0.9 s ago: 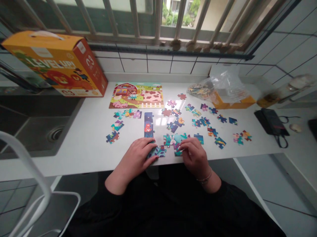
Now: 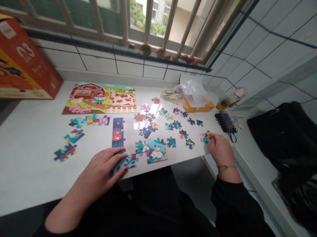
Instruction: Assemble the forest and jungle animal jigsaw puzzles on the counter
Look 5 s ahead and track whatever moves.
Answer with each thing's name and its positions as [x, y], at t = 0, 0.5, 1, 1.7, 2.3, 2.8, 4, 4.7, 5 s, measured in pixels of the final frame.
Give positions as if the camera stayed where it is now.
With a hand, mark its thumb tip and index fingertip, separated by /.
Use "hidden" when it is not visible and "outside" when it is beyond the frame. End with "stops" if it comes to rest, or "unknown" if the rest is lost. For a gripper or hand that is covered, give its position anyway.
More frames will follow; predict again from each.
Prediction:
teal and pink puzzle piece: [205, 138] [205, 137] [203, 137] [205, 138] [194, 136] [196, 136] [177, 119] [175, 125] [190, 136]
left hand: [126, 168]/[128, 157] [125, 167]/[128, 156] [126, 167]/[128, 156] [126, 167]/[128, 156] [125, 167]/[127, 156] [125, 167]/[128, 156] [124, 167]/[127, 157] [124, 167]/[127, 157] [113, 161]/[116, 152]
right hand: [212, 139]/[208, 135] [205, 140]/[207, 139] [201, 140]/[204, 135] [202, 140]/[205, 134] [198, 136]/[201, 138] [197, 134]/[203, 138] [175, 120]/[175, 121] [174, 126]/[174, 129] [193, 135]/[193, 137]

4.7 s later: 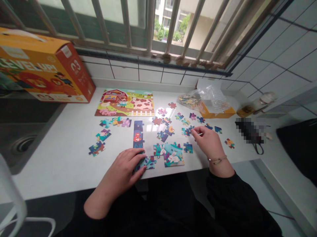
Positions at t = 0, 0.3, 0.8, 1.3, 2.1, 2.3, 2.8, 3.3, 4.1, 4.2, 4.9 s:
teal and pink puzzle piece: [193, 130] [209, 142] [215, 144] stops
left hand: [144, 166]/[147, 157] [135, 159]/[138, 152] [108, 134]/[99, 129] [109, 128]/[99, 124] [103, 123]/[98, 121] [97, 122]/[92, 120] [102, 127]/[100, 127] [102, 127]/[99, 126] [102, 126]/[99, 126] [102, 125]/[99, 126] [104, 123]/[102, 123]
right hand: [192, 130]/[192, 134] [213, 141]/[212, 143] [217, 144]/[217, 146] [216, 144]/[216, 147] [216, 144]/[216, 147] [216, 144]/[215, 146] [216, 144]/[216, 146] [215, 143]/[215, 146] [216, 132]/[215, 133] [218, 130]/[217, 131] [227, 138]/[222, 139]

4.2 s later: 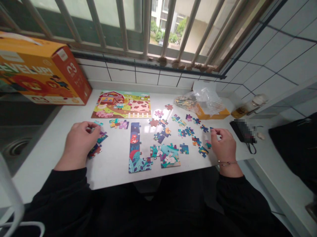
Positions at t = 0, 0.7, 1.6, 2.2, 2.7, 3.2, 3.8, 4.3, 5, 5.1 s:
green and purple puzzle piece: [102, 138] [102, 138] [102, 138] [102, 138] [102, 138] [102, 138] [101, 137] [135, 151] [159, 158] [159, 158]
left hand: [99, 128]/[95, 128] [100, 126]/[98, 125] [105, 128]/[102, 126] [107, 128]/[104, 127] [97, 126]/[94, 124] [52, 122]/[71, 122] [104, 142]/[95, 138] [135, 152]/[132, 148] [156, 161]/[158, 159] [156, 161]/[157, 159]
right hand: [212, 132]/[211, 132] [221, 139]/[217, 140] [216, 133]/[212, 134] [230, 132]/[223, 134] [242, 137]/[238, 140] [220, 141]/[229, 146] [223, 145]/[228, 142] stops

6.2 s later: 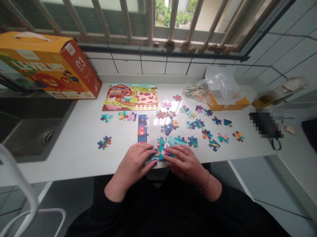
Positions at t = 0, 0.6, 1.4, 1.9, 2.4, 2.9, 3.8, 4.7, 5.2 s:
green and purple puzzle piece: [162, 154] [163, 153] [166, 153] [167, 153] [231, 133] [232, 133] [214, 127] [200, 124] hidden
right hand: [169, 164]/[163, 158] [167, 159]/[166, 151] [173, 156]/[173, 152] [171, 158]/[171, 149] [226, 135]/[235, 131] [227, 135]/[237, 132] [214, 131]/[213, 130] [194, 127]/[196, 121] [191, 129]/[192, 123]

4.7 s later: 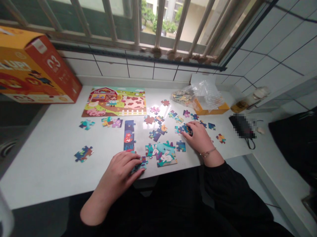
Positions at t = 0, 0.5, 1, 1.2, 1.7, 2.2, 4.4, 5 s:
green and purple puzzle piece: [187, 129] hidden hidden hidden hidden hidden [198, 131] [198, 131]
navy and teal puzzle piece: [179, 130] [178, 130] [180, 130] [178, 132] [178, 135] stops
right hand: [182, 132]/[184, 126] [179, 134]/[180, 127] [180, 134]/[182, 129] [181, 134]/[183, 132] [181, 132]/[180, 130] [179, 132]/[177, 130] [184, 149]/[185, 149] [184, 148]/[185, 148]

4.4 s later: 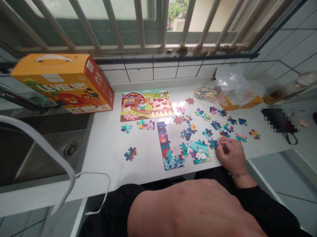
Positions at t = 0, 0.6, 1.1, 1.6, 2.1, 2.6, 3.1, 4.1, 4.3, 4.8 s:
puzzle piece with yellow leaves: [142, 124] [143, 124] [139, 125] [169, 136] [195, 155] [195, 156] [191, 158] [203, 146] [202, 147] [192, 159]
right hand: [217, 145]/[218, 145] [217, 145]/[218, 144] [217, 145]/[217, 144] [217, 146]/[217, 145] [196, 164]/[201, 147] [198, 162]/[197, 154] [193, 165]/[191, 159] [204, 151]/[207, 143] [203, 153]/[207, 146] [198, 165]/[199, 160]

